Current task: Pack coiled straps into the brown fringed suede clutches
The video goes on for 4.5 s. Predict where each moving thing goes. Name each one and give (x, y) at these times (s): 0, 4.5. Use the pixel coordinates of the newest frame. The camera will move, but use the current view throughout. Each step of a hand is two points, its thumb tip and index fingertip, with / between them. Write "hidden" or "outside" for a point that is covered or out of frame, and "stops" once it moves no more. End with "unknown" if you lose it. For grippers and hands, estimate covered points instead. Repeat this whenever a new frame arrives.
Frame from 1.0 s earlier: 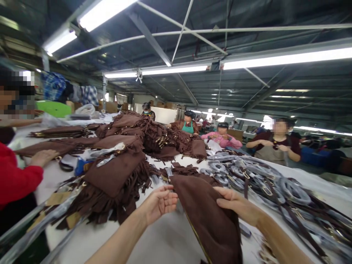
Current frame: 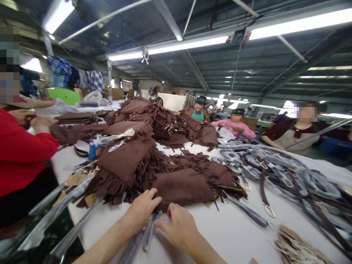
brown fringed suede clutch: (183, 188) (171, 193)
left hand: (146, 212)/(162, 201) (270, 239)/(266, 232)
right hand: (158, 220)/(165, 215) (337, 210)/(321, 215)

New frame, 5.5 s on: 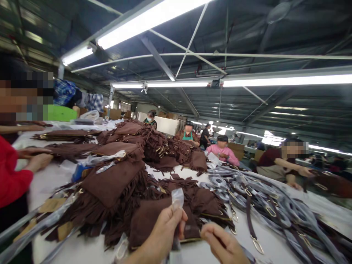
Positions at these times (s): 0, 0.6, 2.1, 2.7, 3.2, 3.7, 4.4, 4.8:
coiled strap in plastic wrap: (177, 224) (186, 216) (169, 220) (144, 238) (148, 219) (151, 205) (194, 236) (204, 241)
thin tag string: hidden hidden hidden hidden hidden (137, 142) (195, 207) (204, 208)
left hand: (185, 207)/(186, 219) (192, 193)/(198, 208) (173, 221)/(172, 229) (154, 205)/(153, 208) (128, 185)/(132, 193) (118, 169)/(123, 169) (208, 229)/(204, 236) outside
right hand: (203, 223)/(202, 231) (185, 225)/(184, 235) unknown

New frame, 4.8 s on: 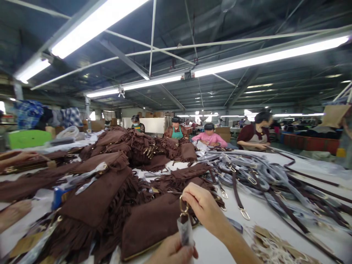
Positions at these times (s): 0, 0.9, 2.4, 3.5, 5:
brown fringed suede clutch: (151, 226) (151, 226) (165, 222) (163, 229) (164, 227)
coiled strap in plastic wrap: (185, 231) (166, 221) (202, 242) (191, 244) (169, 240)
left hand: (197, 249)/(196, 253) (172, 200)/(175, 205) (178, 213)/(176, 203) (155, 204)/(154, 211) (149, 241)/(149, 247)
right hand: (185, 191)/(187, 203) (184, 205)/(190, 223) (202, 191)/(199, 191) (174, 228)/(172, 236) (152, 241)/(155, 248)

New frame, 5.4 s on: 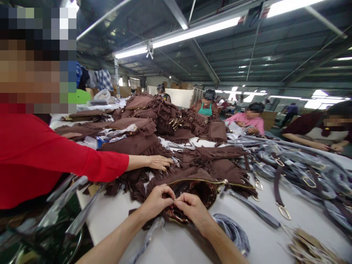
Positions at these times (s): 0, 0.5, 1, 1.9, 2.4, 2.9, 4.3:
brown fringed suede clutch: (184, 191) (186, 192) (186, 192) (190, 182) (190, 180) (189, 180) (188, 183)
left hand: (171, 202)/(175, 202) (172, 201)/(174, 199) (172, 203)/(176, 201) (183, 197)/(183, 196) (186, 194)/(186, 196) (188, 196)/(186, 198) (179, 195)/(183, 201)
right hand: (174, 202)/(177, 208) (184, 207)/(187, 217) (182, 213)/(184, 221) (191, 206)/(189, 201) (188, 192)/(188, 188) (189, 187)/(185, 190) (187, 193)/(186, 201)

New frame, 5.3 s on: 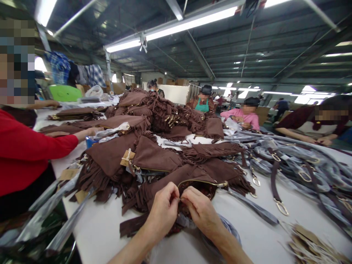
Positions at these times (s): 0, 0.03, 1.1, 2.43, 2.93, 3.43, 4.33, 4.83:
brown fringed suede clutch: (184, 184) (184, 184) (180, 200) (170, 198) (171, 211) (165, 210) (156, 220) (155, 224)
coiled strap in plastic wrap: (224, 234) (224, 234) (186, 221) hidden hidden hidden hidden hidden
left hand: (176, 199)/(178, 202) (176, 199)/(177, 203) (165, 210)/(178, 214) (209, 220)/(211, 229) (223, 230)/(223, 222) (196, 233)/(197, 231) outside outside
right hand: (184, 197)/(183, 208) (184, 198)/(183, 208) (196, 226)/(188, 205) (235, 214)/(237, 218) (233, 227)/(240, 236) (222, 232)/(231, 248) (198, 254)/outside outside

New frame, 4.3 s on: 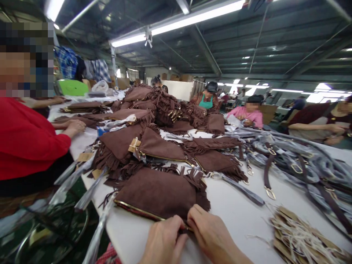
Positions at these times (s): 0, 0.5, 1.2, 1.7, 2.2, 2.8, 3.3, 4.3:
brown fringed suede clutch: (158, 194) (158, 197) (159, 197) (159, 198) (156, 204) (157, 204) (156, 201) (160, 202)
left hand: (180, 236)/(183, 234) (179, 242)/(182, 240) (173, 228)/(177, 232) (164, 221)/(169, 224) (169, 245)/(170, 250) (164, 252)/(176, 245) (164, 229)/(167, 234) (173, 232)/(176, 233)
right hand: (192, 218)/(190, 225) (196, 237)/(190, 242) (197, 234)/(193, 235) (195, 230)/(195, 236) (187, 241)/(184, 238) (193, 239)/(183, 232) (185, 235)/(184, 236) (197, 229)/(197, 229)

